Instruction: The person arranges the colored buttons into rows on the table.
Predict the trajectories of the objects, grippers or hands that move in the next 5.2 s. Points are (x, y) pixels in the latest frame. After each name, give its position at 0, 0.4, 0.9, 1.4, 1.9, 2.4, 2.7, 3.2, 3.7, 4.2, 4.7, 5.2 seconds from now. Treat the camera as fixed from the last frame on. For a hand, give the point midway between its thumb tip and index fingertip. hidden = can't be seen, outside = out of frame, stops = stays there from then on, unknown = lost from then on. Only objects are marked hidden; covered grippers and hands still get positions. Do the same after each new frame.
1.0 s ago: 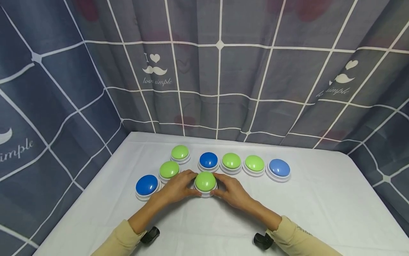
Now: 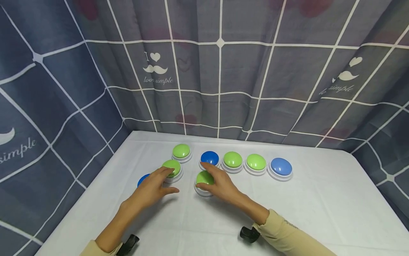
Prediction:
dark blue button with white base: (144, 181) (144, 181) (144, 181) (144, 181) (148, 186) (148, 189) (146, 185) (150, 175) (169, 165) (197, 163) (224, 167) (240, 173)
left hand: (174, 182) (149, 184) (138, 194) (142, 190) (142, 191) (141, 193) (139, 190) (143, 179) (163, 170) (193, 166) (221, 170) (235, 176)
right hand: (197, 175) (175, 181) (158, 189) (154, 190) (154, 192) (153, 190) (150, 186) (155, 175) (174, 166) (203, 164) (231, 168) (245, 176)

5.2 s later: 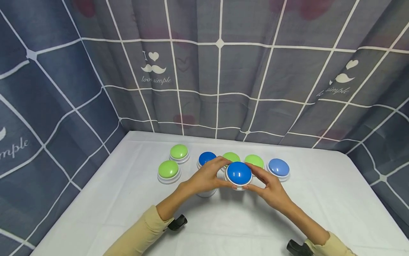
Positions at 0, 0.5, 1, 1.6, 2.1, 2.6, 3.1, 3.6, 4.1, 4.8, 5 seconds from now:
dark blue button with white base: (239, 174) (238, 181) (236, 185) stops
left hand: (234, 177) (235, 184) (229, 191) (228, 189) (228, 187) (212, 178) (176, 170) (157, 174) (159, 176) (163, 178) (163, 176)
right hand: (244, 176) (242, 184) (240, 188) (238, 187) (237, 186) (230, 177) (198, 173) (177, 174) (173, 176) (170, 176) (170, 173)

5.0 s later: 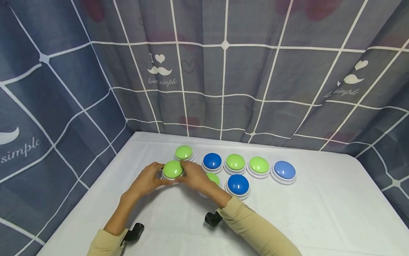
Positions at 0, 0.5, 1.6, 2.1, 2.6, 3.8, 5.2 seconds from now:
green button with white base: (173, 170) (178, 161) (245, 166) (267, 182) (266, 188) stops
left hand: (167, 176) (172, 167) (239, 170) (260, 188) (257, 196) (255, 190) (181, 155)
right hand: (175, 174) (181, 162) (250, 169) (273, 185) (271, 192) (271, 191) (205, 159)

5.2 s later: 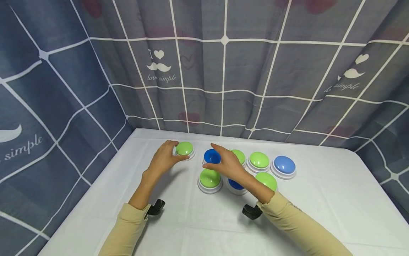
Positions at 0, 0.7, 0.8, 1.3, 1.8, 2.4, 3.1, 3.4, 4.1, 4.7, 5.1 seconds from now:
green button with white base: (184, 149) (184, 149) (184, 149) (184, 149) (184, 150) (182, 146) (191, 135) (203, 135) (237, 147) (268, 164) (285, 178)
left hand: (181, 152) (175, 151) (175, 151) (177, 153) (180, 155) (177, 150) (186, 139) (197, 139) (231, 151) (262, 167) (277, 182)
right hand: (205, 155) (190, 151) (189, 151) (186, 153) (187, 155) (186, 147) (194, 136) (207, 136) (243, 149) (275, 167) (292, 181)

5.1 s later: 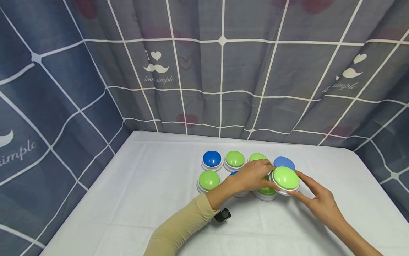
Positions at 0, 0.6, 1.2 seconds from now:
green button with white base: (286, 179) (295, 188) (294, 193)
left hand: (278, 183) (284, 193) (284, 198)
right hand: (293, 182) (301, 191) (301, 197)

